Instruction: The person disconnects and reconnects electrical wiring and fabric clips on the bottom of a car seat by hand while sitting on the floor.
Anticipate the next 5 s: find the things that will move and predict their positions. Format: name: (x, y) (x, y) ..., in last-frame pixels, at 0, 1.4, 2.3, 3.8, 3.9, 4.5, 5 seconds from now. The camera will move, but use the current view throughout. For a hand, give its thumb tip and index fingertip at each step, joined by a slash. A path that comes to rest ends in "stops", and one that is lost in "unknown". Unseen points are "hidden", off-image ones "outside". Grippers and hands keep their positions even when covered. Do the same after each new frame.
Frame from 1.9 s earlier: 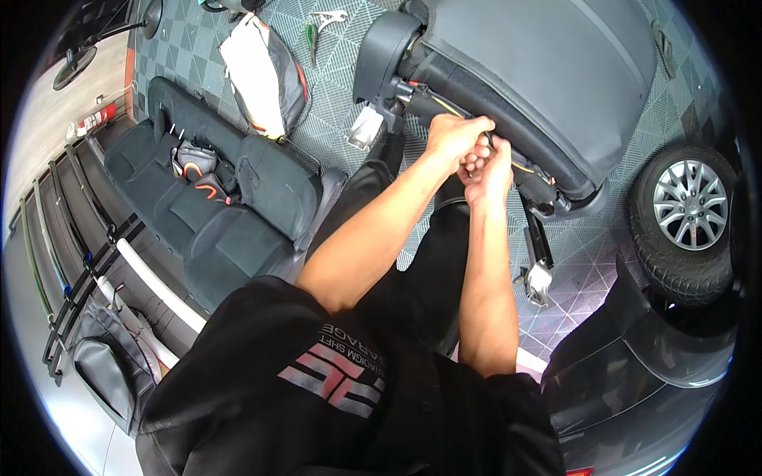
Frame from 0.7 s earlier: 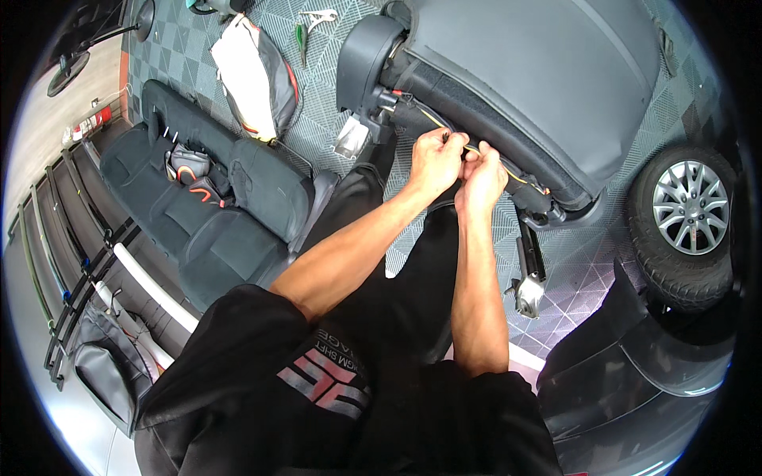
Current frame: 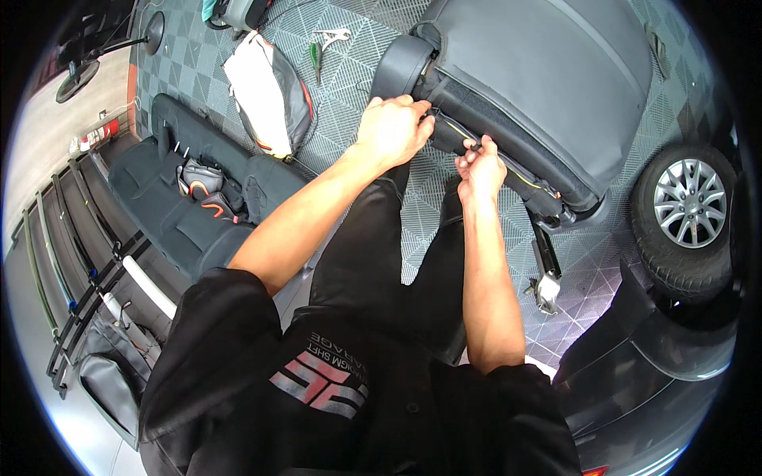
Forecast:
black and yellow wiring harness: (474, 142) (507, 167) (495, 159) (495, 152) (499, 162) (494, 160) (509, 169)
left hand: (431, 121)/(425, 108) (382, 103)/(377, 98) (358, 141)/(361, 133) (431, 112)/(424, 104) (425, 120)/(423, 108) (424, 109)/(403, 114) (413, 122)/(392, 117)
right hand: (486, 136)/(471, 146) (451, 132)/(451, 123) (439, 121)/(445, 124) (443, 119)/(446, 117) (451, 120)/(452, 116) (447, 119)/(446, 116) (470, 138)/(473, 129)

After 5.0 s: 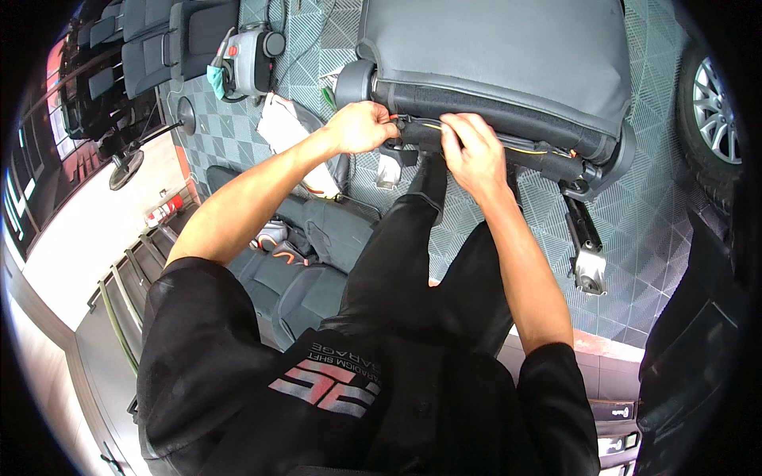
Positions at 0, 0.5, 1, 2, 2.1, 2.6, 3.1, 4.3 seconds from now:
black and yellow wiring harness: (505, 144) (438, 123) (443, 130) (440, 130) (437, 128) (442, 137) (437, 128) (449, 136)
left hand: (396, 133)/(378, 135) (399, 124)/(386, 127) (394, 133)/(387, 134) (393, 136)/(384, 133) (395, 137)/(385, 132) (413, 134)/(413, 123) (414, 125)/(405, 120) (426, 141)/(412, 135)
right hand: (447, 128)/(447, 118) (458, 135)/(461, 129) (464, 144)/(476, 138) (461, 141)/(475, 138) (457, 139)/(474, 135) (454, 142)/(467, 143) (453, 139)/(464, 139) (469, 147)/(478, 148)

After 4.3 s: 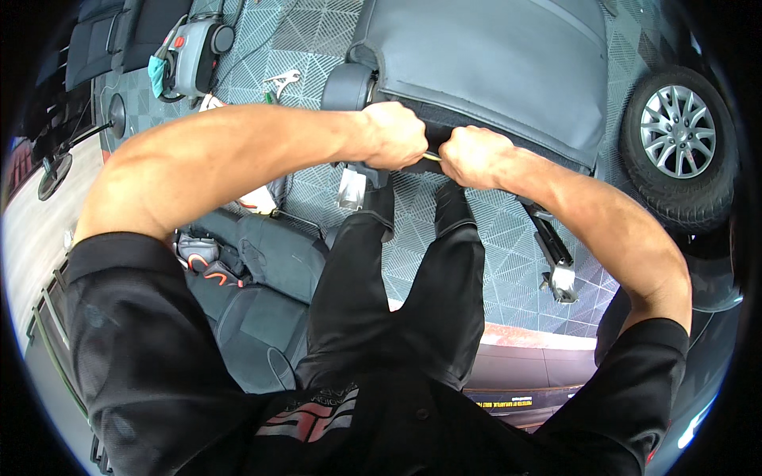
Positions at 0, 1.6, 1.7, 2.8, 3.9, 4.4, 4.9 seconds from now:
black and yellow wiring harness: (432, 156) (489, 168) (493, 172) (512, 182) (538, 191) (497, 179) (478, 172)
left hand: (407, 160)/(391, 152) (449, 169)/(440, 160) (462, 172)/(452, 165) (482, 179)/(472, 168) (512, 194)/(498, 182) (501, 241)/(496, 230) (507, 207)/(518, 201)
right hand: (454, 169)/(460, 169) (515, 182)/(515, 176) (515, 183)/(515, 178) (530, 189)/(533, 183) (542, 197)/(548, 193) (556, 238)/(564, 234) (549, 214)/(554, 190)

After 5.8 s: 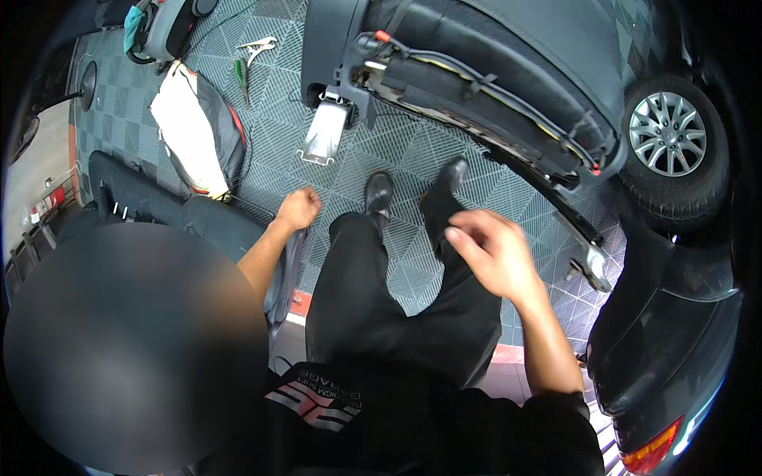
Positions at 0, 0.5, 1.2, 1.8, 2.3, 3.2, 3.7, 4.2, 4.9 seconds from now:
thin black cord: hidden (387, 112) (405, 121) (406, 141) (398, 167) (374, 163) (378, 153) (450, 128) (452, 171)
left hand: (319, 202)/(316, 201) (362, 137)/(364, 126) (399, 118)/(406, 113) (367, 194)/(348, 195) (370, 268)/(355, 262) (337, 224)/(328, 217) (370, 170)/(373, 150) (443, 137)/(448, 130) (438, 177)/(436, 173)
right hand: (455, 233)/(460, 223) (414, 118)/(416, 124) (411, 119)/(405, 119) (453, 114)/(450, 115) (460, 116)/(458, 112) (467, 117)/(458, 119) (467, 118)/(459, 120) (472, 119)/(465, 122) (472, 148)/(467, 149)

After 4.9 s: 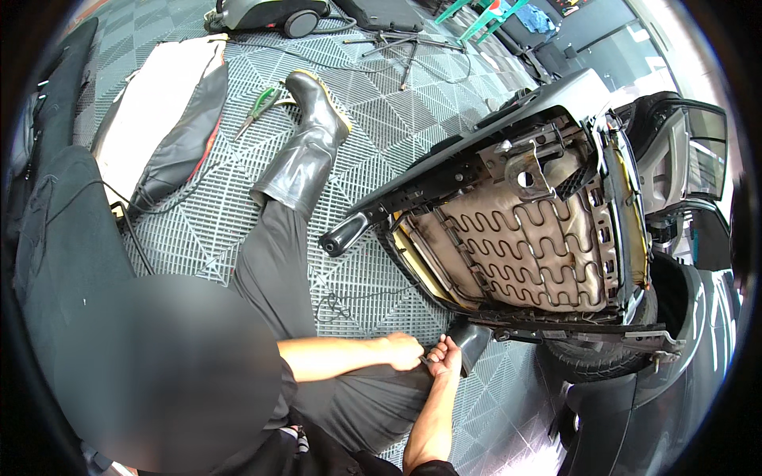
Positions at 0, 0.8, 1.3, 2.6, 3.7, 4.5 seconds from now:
thin black cord: (426, 358) (432, 228) (406, 229) (357, 210) (466, 124) (444, 188)
left hand: (418, 361)/(411, 357) (397, 160)/(399, 164) (370, 156)/(379, 160) (355, 187)/(368, 164) (472, 138)/(481, 145) (450, 144)/(459, 157)
right hand: (449, 337)/(444, 337) (475, 293)/(477, 301) (451, 301)/(452, 302) (366, 211)/(361, 212) (501, 101)/(469, 113) (430, 207)/(446, 195)

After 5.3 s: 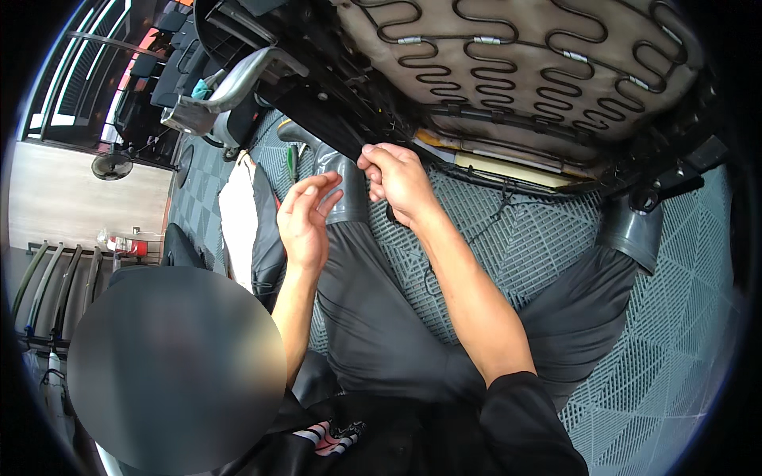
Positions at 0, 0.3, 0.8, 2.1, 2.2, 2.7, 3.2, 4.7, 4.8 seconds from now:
thin black cord: (360, 169) (308, 148) (291, 163) (329, 149) (329, 150) (333, 158) (332, 148) (342, 141) (355, 144)
left hand: (313, 191)/(323, 178) (290, 89)/(267, 73) (279, 122)/(290, 100) (324, 156)/(338, 159) (325, 158)/(338, 161) (328, 164)/(343, 171) (325, 155)/(338, 160) (352, 171)/(352, 174) (363, 174)/(367, 174)
right hand: (366, 146)/(360, 168) (305, 163)/(323, 162) (288, 182)/(299, 176) (341, 116)/(360, 54) (343, 100)/(368, 43) (333, 89)/(364, 52) (339, 99)/(380, 55) (374, 92)/(401, 64) (366, 99)/(403, 63)

